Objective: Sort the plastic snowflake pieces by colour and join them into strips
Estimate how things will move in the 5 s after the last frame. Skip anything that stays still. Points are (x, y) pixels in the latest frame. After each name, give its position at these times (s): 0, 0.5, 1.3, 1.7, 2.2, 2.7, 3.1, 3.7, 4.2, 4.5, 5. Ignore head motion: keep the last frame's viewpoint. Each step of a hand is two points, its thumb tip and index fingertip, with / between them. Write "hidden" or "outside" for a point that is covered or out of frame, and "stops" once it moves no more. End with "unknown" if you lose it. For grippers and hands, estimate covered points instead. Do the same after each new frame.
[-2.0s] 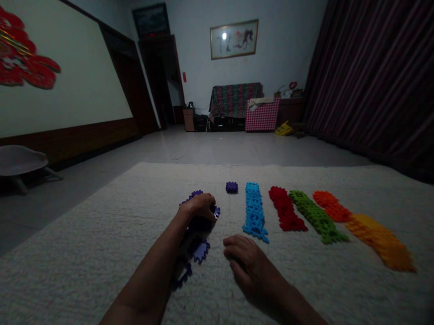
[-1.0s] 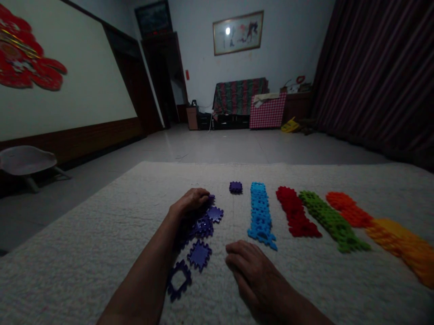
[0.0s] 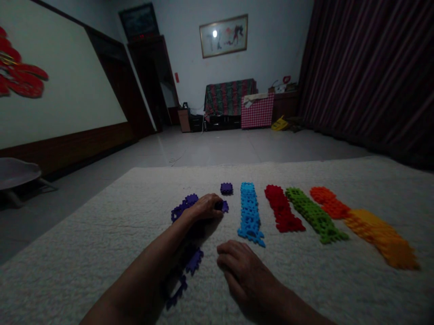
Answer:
solid purple square piece: (218, 204) (226, 190) (227, 186) (226, 187) hidden hidden hidden hidden hidden hidden hidden
solid purple square piece: (224, 208) (224, 208) (224, 208) (224, 208) (225, 197) (225, 190) (225, 186) stops
purple square snowflake piece: hidden hidden hidden hidden hidden hidden hidden (192, 199) (188, 205) (188, 201) (219, 204)
left hand: (221, 213)/(223, 205) (220, 197)/(226, 191) (223, 183)/(228, 181) (216, 201)/(222, 199) unknown

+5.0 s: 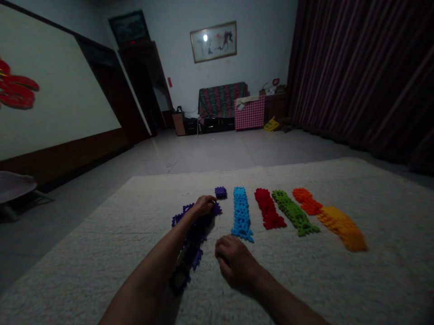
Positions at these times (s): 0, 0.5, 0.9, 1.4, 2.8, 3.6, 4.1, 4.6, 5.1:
purple square snowflake piece: (215, 209) (214, 208) (221, 194) (221, 195) (219, 194) (219, 194) (219, 194) (219, 194) hidden
purple square snowflake piece: hidden hidden hidden hidden (194, 220) (194, 220) (195, 218) (196, 206) (220, 195)
left hand: (211, 205)/(216, 201) (209, 205)/(215, 199) (214, 194)/(221, 191) (214, 194)/(224, 191) (184, 208)/(183, 203) (183, 205)/(188, 198) (196, 221)/(198, 213) (194, 209)/(198, 207) (212, 199)/(218, 192)

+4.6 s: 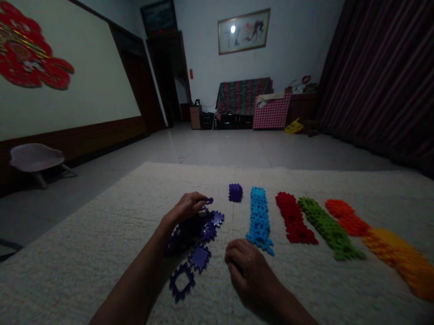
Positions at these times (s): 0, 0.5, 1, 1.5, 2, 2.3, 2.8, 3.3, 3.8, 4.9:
purple square snowflake piece: (207, 201) (235, 193) (235, 193) (235, 194) (235, 194) (235, 194) (235, 194) hidden hidden hidden
solid purple square piece: (217, 218) (217, 218) (217, 218) (217, 218) (217, 218) (217, 218) (218, 218) (234, 198) stops
left hand: (205, 203)/(209, 202) (226, 196)/(233, 189) (225, 196)/(233, 189) (219, 192)/(226, 186) (207, 213)/(211, 210) (219, 223)/(214, 210) (219, 221)/(216, 208) (239, 205)/(231, 188) (239, 200)/(229, 184) (177, 214)/(182, 212)
right hand: (234, 264)/(230, 268) (235, 265)/(229, 268) (235, 265)/(230, 268) (235, 265)/(230, 268) (234, 264)/(229, 268) (253, 259)/(244, 253) (286, 249)/(277, 243) (282, 247)/(273, 244) stops

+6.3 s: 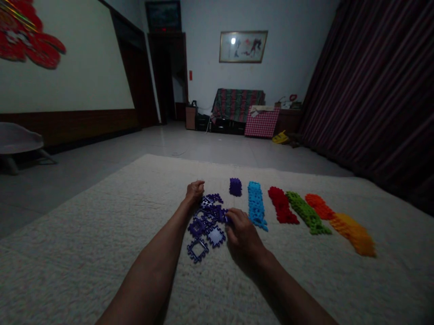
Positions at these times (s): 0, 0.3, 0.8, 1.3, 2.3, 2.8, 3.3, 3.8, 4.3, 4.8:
purple square snowflake piece: (222, 216) (222, 216) (228, 218) (230, 222) (233, 189) (232, 190) (232, 190) hidden hidden hidden
purple square snowflake piece: hidden hidden (213, 212) (213, 212) (213, 212) (209, 203) (206, 204) (232, 190) (231, 191) (227, 188)
right hand: (233, 228)/(225, 216) (229, 223)/(222, 214) (231, 217)/(227, 206) (228, 226)/(227, 210) (238, 197)/(230, 186) (214, 202)/(210, 199) (209, 202)/(207, 204) (237, 188)/(235, 187) (238, 191)/(236, 189) (218, 200)/(215, 199)

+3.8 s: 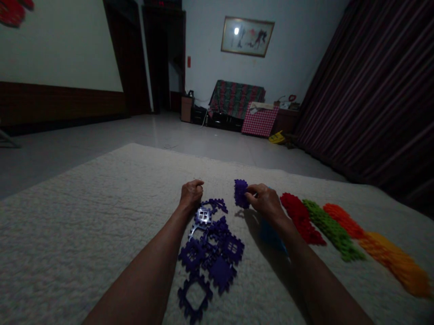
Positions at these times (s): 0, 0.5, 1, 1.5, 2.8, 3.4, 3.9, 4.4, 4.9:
purple four-pane window piece: (204, 215) (204, 215) (204, 215) (204, 216) (241, 200) stops
purple open frame piece: (210, 206) (210, 206) (210, 206) (210, 206) (210, 206) (208, 208) (212, 200) (210, 200) (220, 195)
right hand: (247, 193)/(244, 191) (247, 197)/(243, 194) (223, 209)/(218, 207) (208, 219)/(203, 208) (240, 197)/(236, 194) (214, 212)/(211, 214) (217, 207)/(213, 207) (215, 204)/(212, 205) (222, 197)/(219, 199)

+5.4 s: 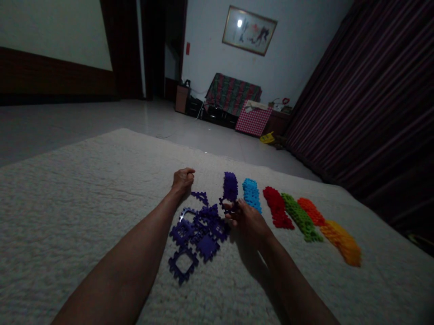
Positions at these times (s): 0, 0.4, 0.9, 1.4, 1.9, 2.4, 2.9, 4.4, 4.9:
purple open frame piece: (229, 207) (215, 213) (218, 216) (232, 196) (231, 195) (231, 194) (231, 194) hidden hidden
purple four-pane window piece: (221, 229) (221, 229) (221, 229) (221, 229) (221, 229) (220, 228) (213, 223) (231, 199) hidden
right hand: (236, 197)/(232, 205) (221, 218)/(220, 218) (219, 227)/(214, 215) (231, 204)/(230, 191) (232, 201)/(231, 189) (221, 229)/(222, 218) (214, 231)/(205, 215) (232, 204)/(229, 190) (220, 212)/(218, 208)

